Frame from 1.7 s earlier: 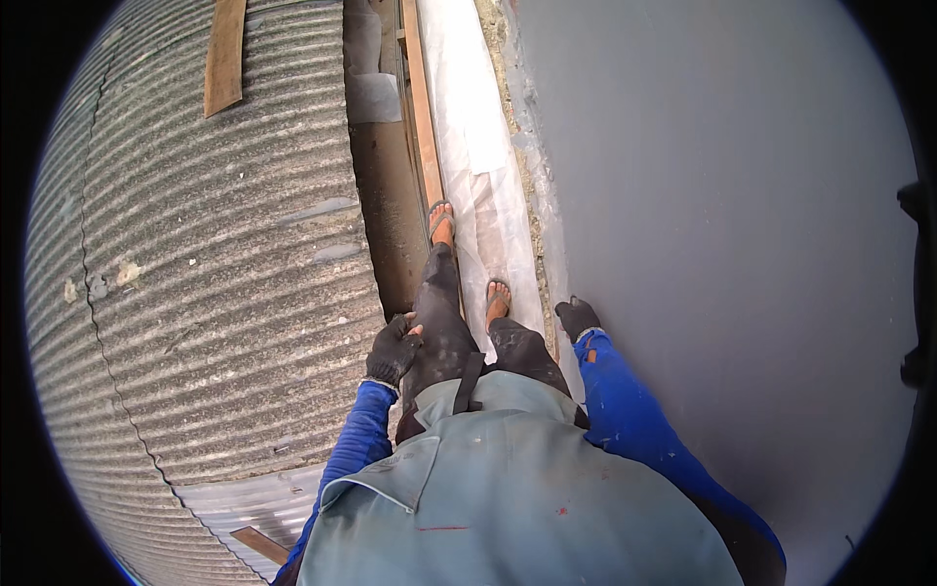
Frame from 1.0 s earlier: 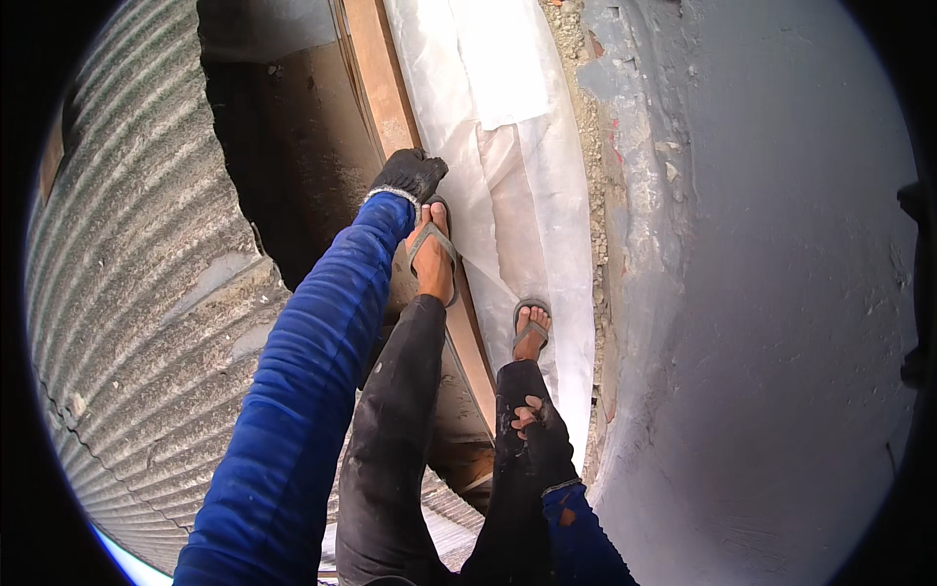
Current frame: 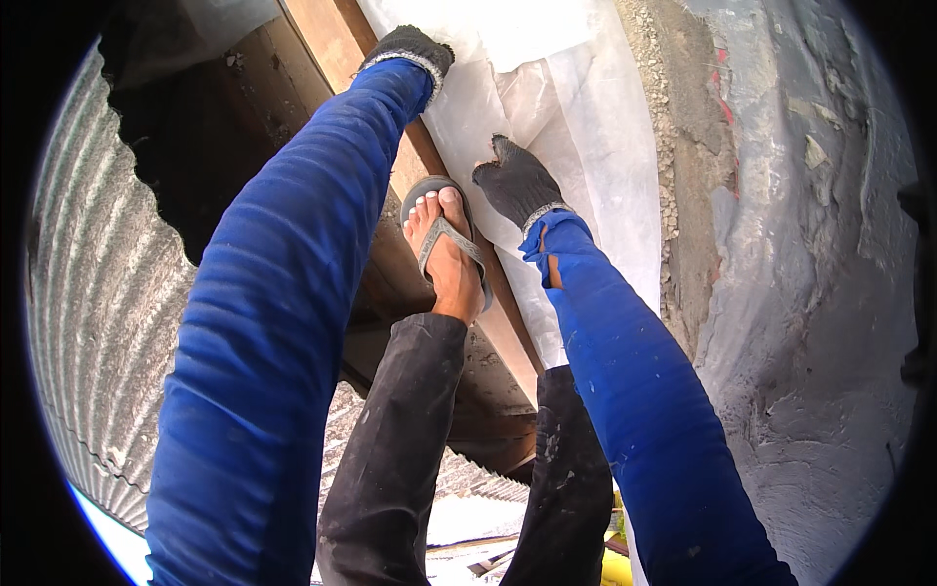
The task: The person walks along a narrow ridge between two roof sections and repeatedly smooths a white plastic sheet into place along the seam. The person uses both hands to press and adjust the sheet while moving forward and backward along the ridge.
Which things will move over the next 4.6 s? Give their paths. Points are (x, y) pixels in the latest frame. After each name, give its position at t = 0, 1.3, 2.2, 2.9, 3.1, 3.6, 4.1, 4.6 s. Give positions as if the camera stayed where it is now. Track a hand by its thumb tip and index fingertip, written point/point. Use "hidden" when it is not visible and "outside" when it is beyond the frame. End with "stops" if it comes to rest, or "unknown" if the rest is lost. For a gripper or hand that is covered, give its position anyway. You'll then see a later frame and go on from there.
white plastic sheet: (534, 125) (545, 154) (531, 122) (535, 84) (471, 48) (498, 107) outside outside
left hand: (442, 58)/(426, 56) (408, 43)/(395, 41) (371, 15)/(354, 11) (420, 7)/outside (463, 66)/(438, 4) (447, 50)/outside (456, 253)/(416, 179) (424, 502)/(403, 479)
right hand: (479, 165)/(501, 142) (547, 211)/(546, 218) (512, 172)/(527, 172) (413, 100)/(430, 64) (498, 84)/(509, 39) (541, 78)/(548, 29) (544, 225)/(555, 184) (607, 486)/(614, 469)

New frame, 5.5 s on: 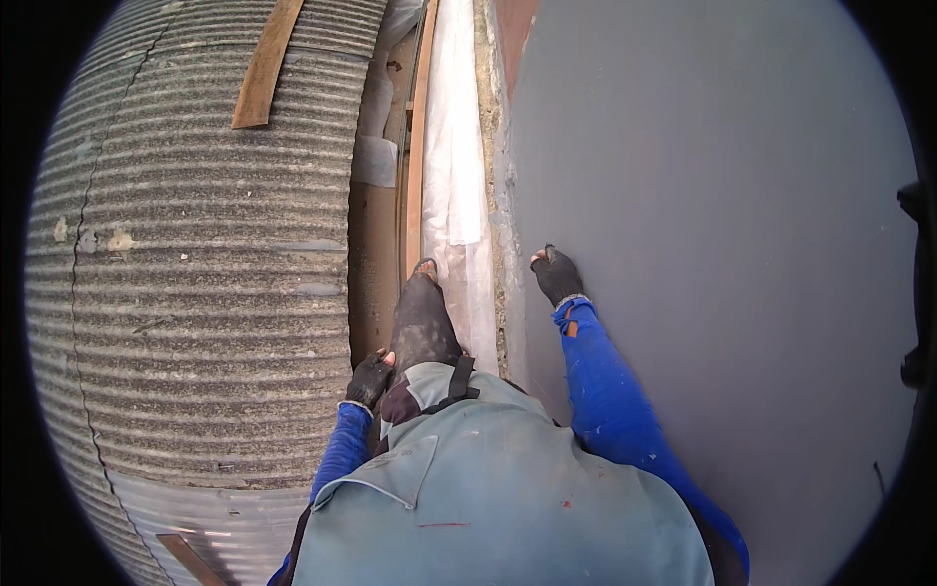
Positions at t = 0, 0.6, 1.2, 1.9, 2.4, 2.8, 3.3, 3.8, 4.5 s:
left hand: (393, 359)/(384, 353) (378, 348)/(375, 355) (352, 224)/(347, 231) (372, 113)/(366, 123) (381, 91)/(379, 100) (406, 13)/(400, 21) (406, 1)/(400, 9) outside/(399, 4) outside
right hand: (536, 259)/(542, 256) (514, 198)/(532, 188) (526, 164)/(545, 160) (492, 33)/(503, 36) (494, 12)/(508, 18) outside outside outside outside

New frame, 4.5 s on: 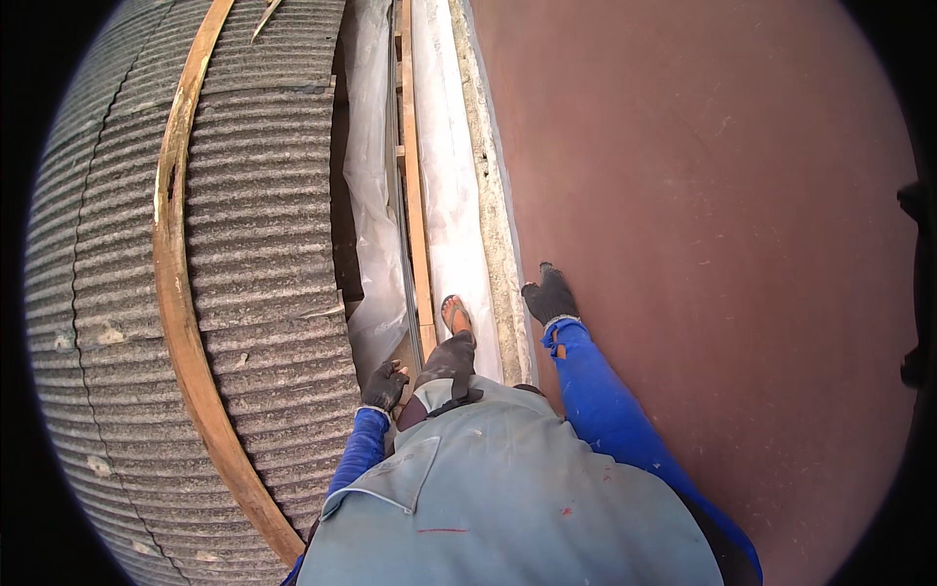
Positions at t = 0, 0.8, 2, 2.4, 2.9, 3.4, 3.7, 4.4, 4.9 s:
left hand: (405, 372)/(398, 366) (382, 372)/(378, 374) (380, 357)/(384, 365) (359, 319)/(375, 333) (400, 340)/(404, 353) (395, 343)/(398, 355) (374, 302)/(380, 318) (372, 313)/(373, 325) (459, 401)/(462, 399)
right hand: (529, 288)/(548, 267) (525, 257)/(534, 254) (510, 185)/(518, 187) (514, 193)/(522, 195) (509, 197)/(518, 201) (503, 191)/(516, 187) (496, 169)/(508, 168) (508, 181)/(519, 184) (496, 197)/(486, 191)

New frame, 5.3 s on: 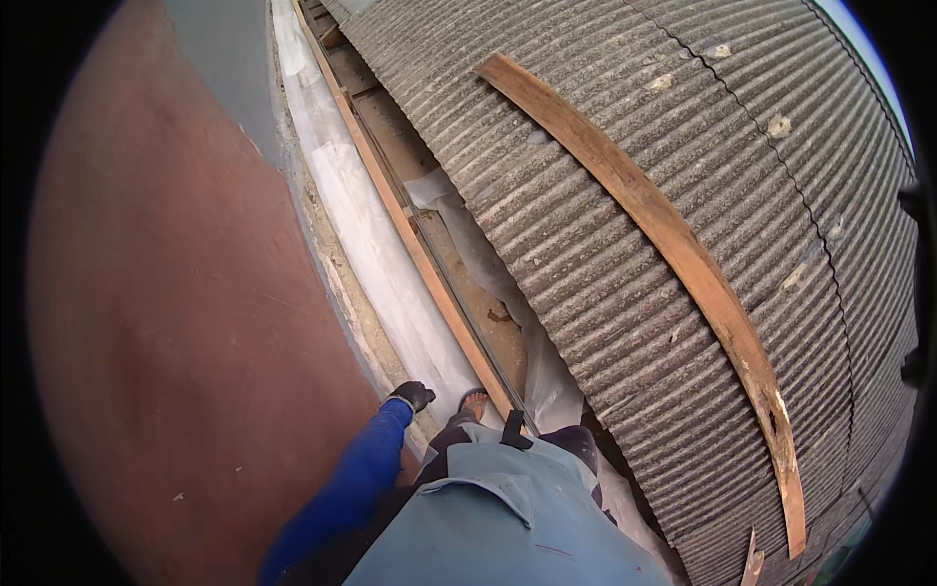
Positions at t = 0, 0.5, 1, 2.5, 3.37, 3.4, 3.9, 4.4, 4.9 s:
left hand: (424, 399)/(428, 399) (426, 361)/(420, 356) (195, 159)/(182, 149) (182, 76)/(183, 62) outside outside outside outside outside
right hand: (587, 466)/(588, 466) (594, 459)/(599, 455) (537, 265)/(537, 269) (443, 104)/(450, 109) (378, 68)/(385, 72) (375, 65)/(382, 70) (392, 50)/(402, 57) (340, 3)/(345, 7) (368, 27)/(373, 32)

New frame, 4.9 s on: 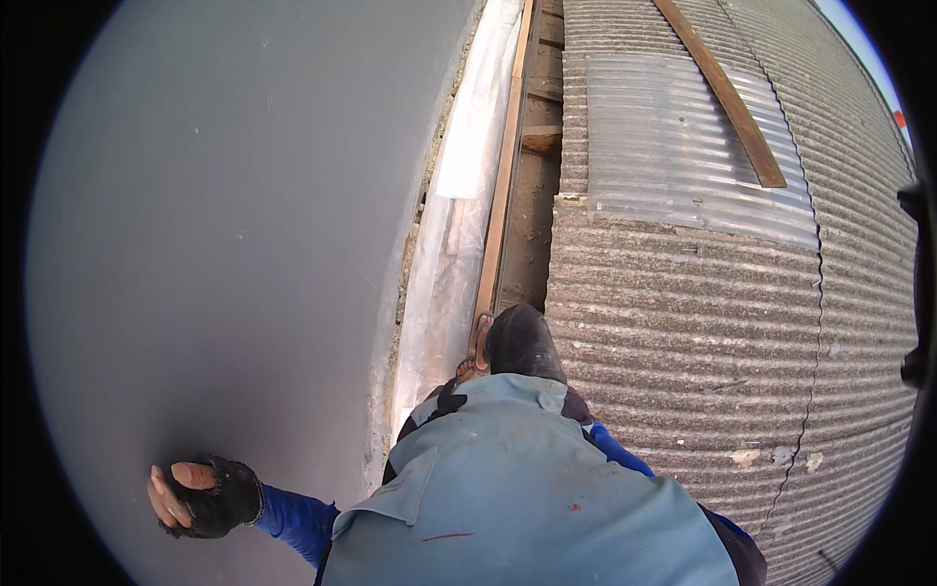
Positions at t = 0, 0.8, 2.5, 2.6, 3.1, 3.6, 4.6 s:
left hand: (164, 465)/(152, 475) (289, 53)/(280, 39) unknown
right hand: (564, 423)/(566, 417) (575, 198)/(577, 204) (587, 39)/(587, 46) (588, 49)/(589, 57) (584, 64)/(586, 75) (587, 40)/(586, 48) (554, 21)/(551, 26)

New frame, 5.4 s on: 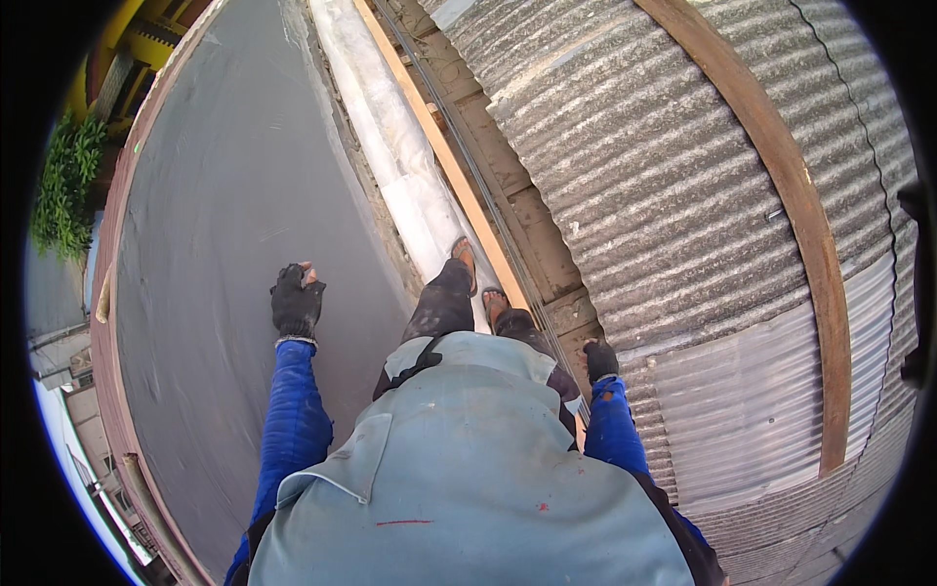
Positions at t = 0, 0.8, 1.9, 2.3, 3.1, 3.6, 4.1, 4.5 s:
left hand: (313, 274)/(305, 266) (315, 273)/(308, 266) (320, 270)/(314, 263) (324, 264)/(318, 258) (280, 61)/(275, 52) (209, 64)/(210, 45) stops
right hand: (584, 343)/(582, 345) (590, 325)/(590, 329) (581, 321)/(584, 322) (571, 312)/(574, 315) (534, 235)/(539, 241) (498, 209)/(506, 217) (475, 183)/(486, 186) (490, 180)/(494, 187)

